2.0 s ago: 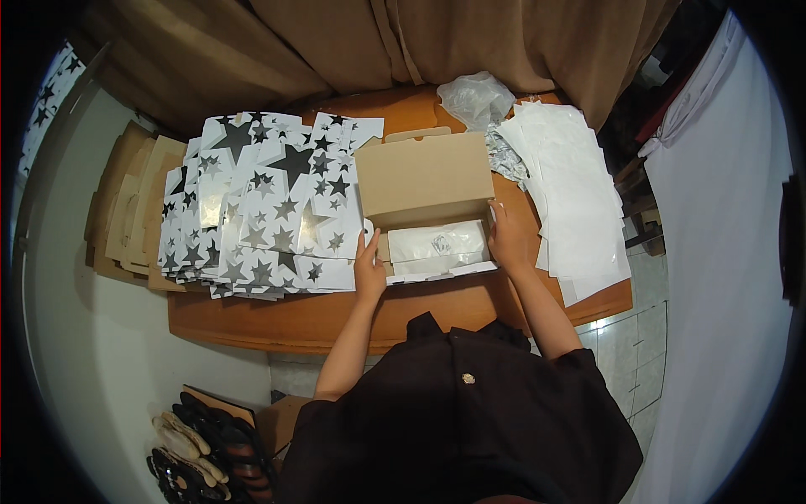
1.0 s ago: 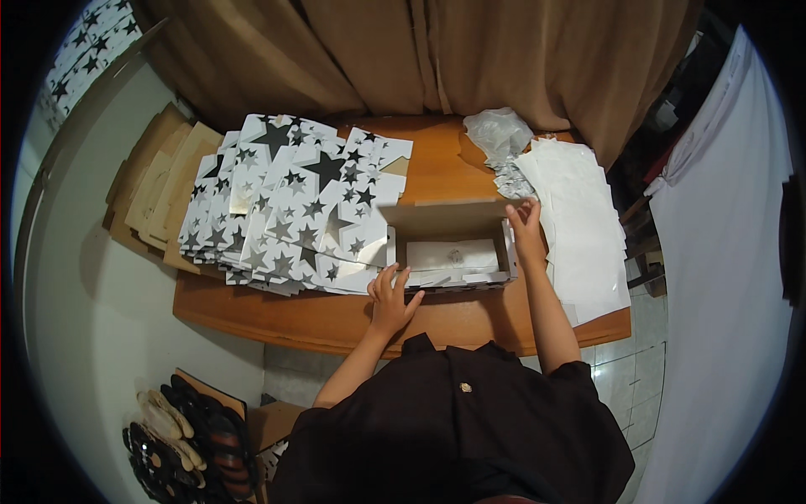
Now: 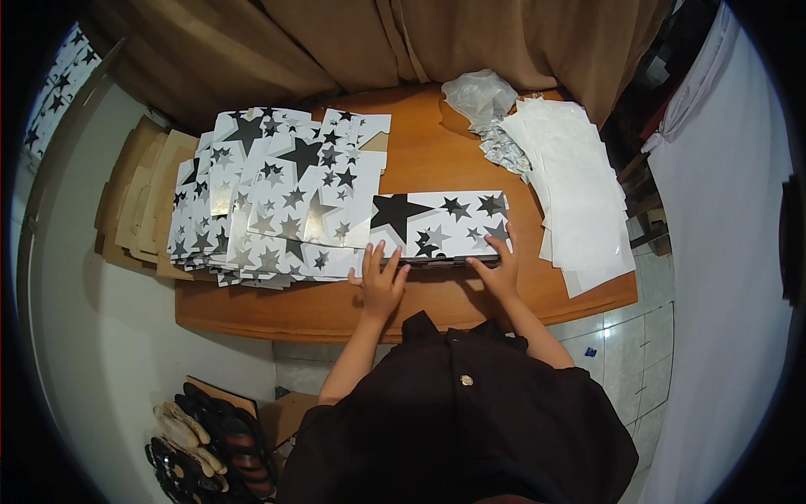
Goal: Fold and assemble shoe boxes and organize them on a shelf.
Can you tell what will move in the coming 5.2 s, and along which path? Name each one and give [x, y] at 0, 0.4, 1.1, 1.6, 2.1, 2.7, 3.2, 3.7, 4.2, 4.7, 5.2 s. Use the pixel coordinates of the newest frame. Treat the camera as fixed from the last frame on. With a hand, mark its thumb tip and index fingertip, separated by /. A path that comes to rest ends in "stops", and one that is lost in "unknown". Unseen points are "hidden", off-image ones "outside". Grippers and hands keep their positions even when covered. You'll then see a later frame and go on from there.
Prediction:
star-patterned shoe box: [440, 227] [438, 230] [439, 224] [440, 222] [435, 224] [434, 237] [410, 208] [74, 270] hidden hidden hidden
left hand: [405, 269]/[399, 255] [399, 269]/[398, 259] [433, 273]/[436, 263] [433, 268]/[436, 259] [428, 264]/[436, 254] [445, 282]/[401, 280] [414, 265]/[372, 251] [115, 371]/[71, 301] unknown
right hand: [470, 262]/[486, 242] [483, 265]/[486, 247] [453, 273]/[450, 263] [454, 265]/[451, 258] [462, 257]/[463, 243] [486, 212]/[480, 205] [500, 203]/[494, 180] [179, 256]/[168, 198] [40, 239]/[38, 190] unknown

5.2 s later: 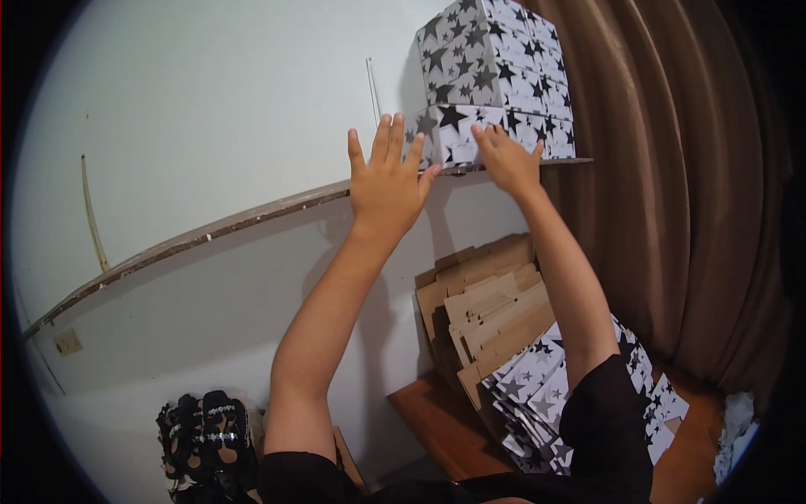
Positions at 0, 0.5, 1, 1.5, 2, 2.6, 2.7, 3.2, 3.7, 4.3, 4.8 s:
star-patterned shoe box: [456, 136] [482, 137] stops
star-patterned shoe box: [657, 409] [657, 409] [657, 409] [620, 435] [618, 436] [651, 461] [660, 459] [720, 454] hidden [678, 502] outside
left hand: [435, 166]/[418, 136] [449, 226]/[466, 197] [526, 452]/[532, 439] [567, 498]/[587, 479] outside/[588, 485] outside [638, 500]/[651, 495] [671, 439]/[666, 431] [663, 469]/[668, 465] [636, 462]/[633, 466] [636, 465]/[634, 470]
right hand: [479, 131]/[489, 133] [550, 203]/[547, 192] [572, 449]/[582, 434] [594, 490]/[610, 472] [604, 503]/[618, 489] outside unknown

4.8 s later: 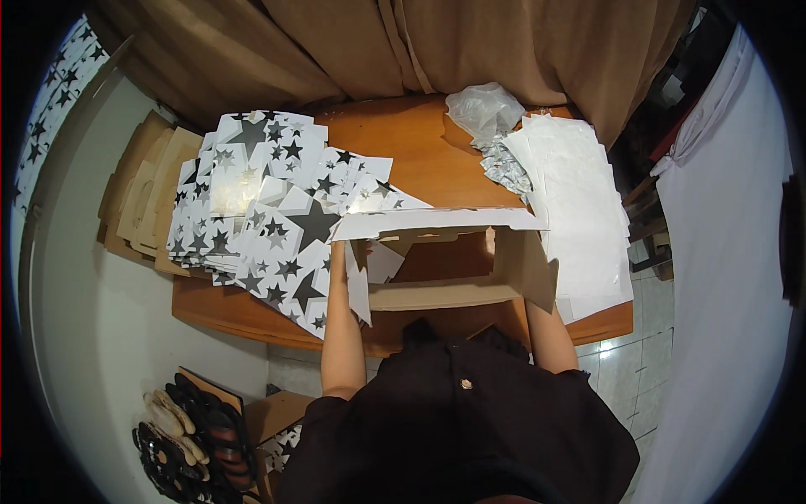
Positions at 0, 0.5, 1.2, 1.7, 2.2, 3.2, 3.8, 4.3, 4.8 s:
star-patterned shoe box: [441, 258] [444, 253] [461, 260] [452, 264] [461, 262] [450, 268] stops
left hand: [345, 222]/[358, 224] [363, 232]/[362, 226] [407, 223]/[412, 209] [442, 258]/[441, 240] [449, 294]/[441, 213] [367, 250]/[353, 224] [391, 253]/[364, 231] [408, 281]/[379, 248] [359, 255]/[370, 253]
right hand: [532, 238]/[514, 231] [528, 246]/[523, 239] [543, 249]/[553, 217] [513, 287]/[528, 234] [529, 272]/[533, 238] [490, 291]/[517, 234] [503, 288]/[524, 241] [495, 276]/[515, 239] [439, 305]/[427, 270]

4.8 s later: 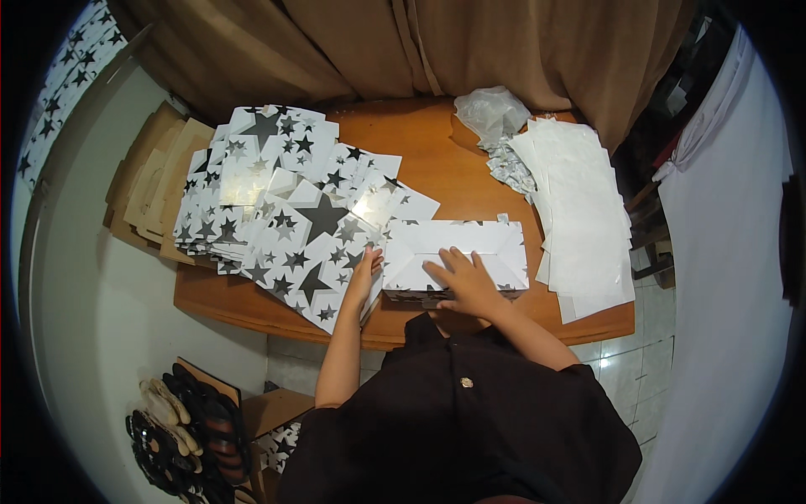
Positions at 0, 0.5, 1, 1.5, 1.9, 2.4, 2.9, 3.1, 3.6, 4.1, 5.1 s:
star-patterned shoe box: [453, 257] [458, 203] [461, 213] [473, 227] [471, 232] [470, 233] [470, 230] [472, 229] [472, 227] [514, 225] [514, 225]
white tissue paper sheet: hidden hidden hidden [585, 213] [585, 213] [585, 213] [585, 213] [585, 213] [585, 214] [556, 220] [442, 222]
left hand: [365, 248]/[375, 247] [412, 258]/[370, 225] [456, 290]/[453, 264] [433, 288]/[450, 277] [428, 291]/[430, 271] [418, 287]/[416, 275] [421, 292]/[416, 278] [418, 291]/[414, 276] [418, 268]/[416, 256] [461, 250]/[459, 232] [411, 202]/[403, 189]
right hand: [443, 298]/[432, 263] [518, 234]/[523, 210] [512, 247]/[520, 229] [534, 278]/[552, 256] [526, 297]/[538, 272] [535, 281]/[540, 267] [549, 271]/[548, 262] [548, 275]/[561, 263] [556, 273]/[560, 269] [558, 249]/[556, 240] [504, 266]/[503, 256]

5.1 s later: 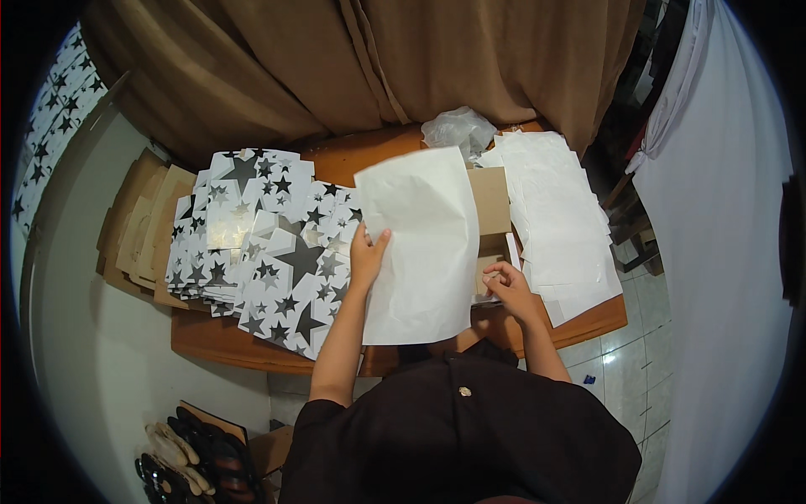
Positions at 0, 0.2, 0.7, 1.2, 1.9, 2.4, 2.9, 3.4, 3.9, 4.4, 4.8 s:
star-patterned shoe box: [486, 239] [486, 239] [486, 239] [447, 248] [431, 242] stops
white tissue paper sheet: [419, 247] [437, 260] [449, 254] [451, 267] [435, 281] [436, 268] [438, 261] [436, 260] [428, 264] stops
small silica gel packet: hidden hidden hidden hidden hidden hidden hidden [526, 206] [425, 280] [447, 240] [455, 270]
left hand: [388, 232]/[379, 219] [400, 245]/[382, 230] [421, 249]/[407, 221] [455, 291]/[466, 271] [435, 283]/[432, 284] [405, 334]/[413, 297] [403, 307]/[418, 295] [409, 315]/[421, 298] [408, 305]/[409, 297] [412, 276]/[412, 267] [421, 252]/[425, 224]
right hand: [484, 281]/[483, 272] [482, 284]/[489, 280] [498, 286]/[508, 290] [511, 279]/[517, 264] [491, 290]/[492, 272] [503, 225]/[509, 221] [503, 221]/[509, 221] [515, 212]/[515, 212] [438, 281]/[435, 283] [460, 243]/[459, 242] [460, 269]/[461, 269]

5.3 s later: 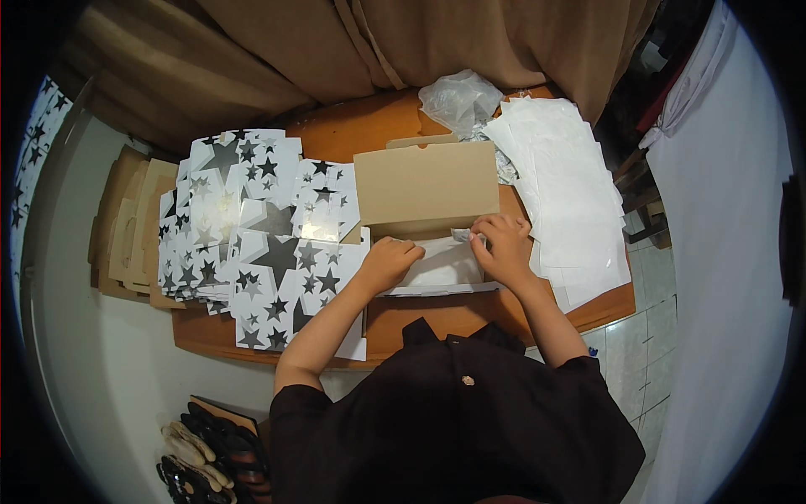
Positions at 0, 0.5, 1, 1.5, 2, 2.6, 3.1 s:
star-patterned shoe box: [431, 227] [431, 227] [431, 227] [431, 227] [431, 227] [441, 221] [431, 246]
white tissue paper sheet: [433, 265] [422, 261] [426, 257] [424, 259] [420, 259] [442, 246] [442, 246]
small silica gel packet: [462, 236] [445, 261] [442, 237] [438, 254] [431, 258] stops
left hand: [411, 261]/[416, 256] [386, 241]/[392, 231] [411, 231]/[422, 195] [400, 247]/[410, 240] [396, 268]/[398, 257] [412, 284]/[408, 270] [403, 288]/[388, 272]
right hand: [474, 239]/[474, 237] [451, 256]/[452, 256] [452, 237]/[452, 233] [449, 250]/[449, 249] [445, 246]/[449, 240] [508, 163]/[506, 162] [502, 188]/[518, 178]

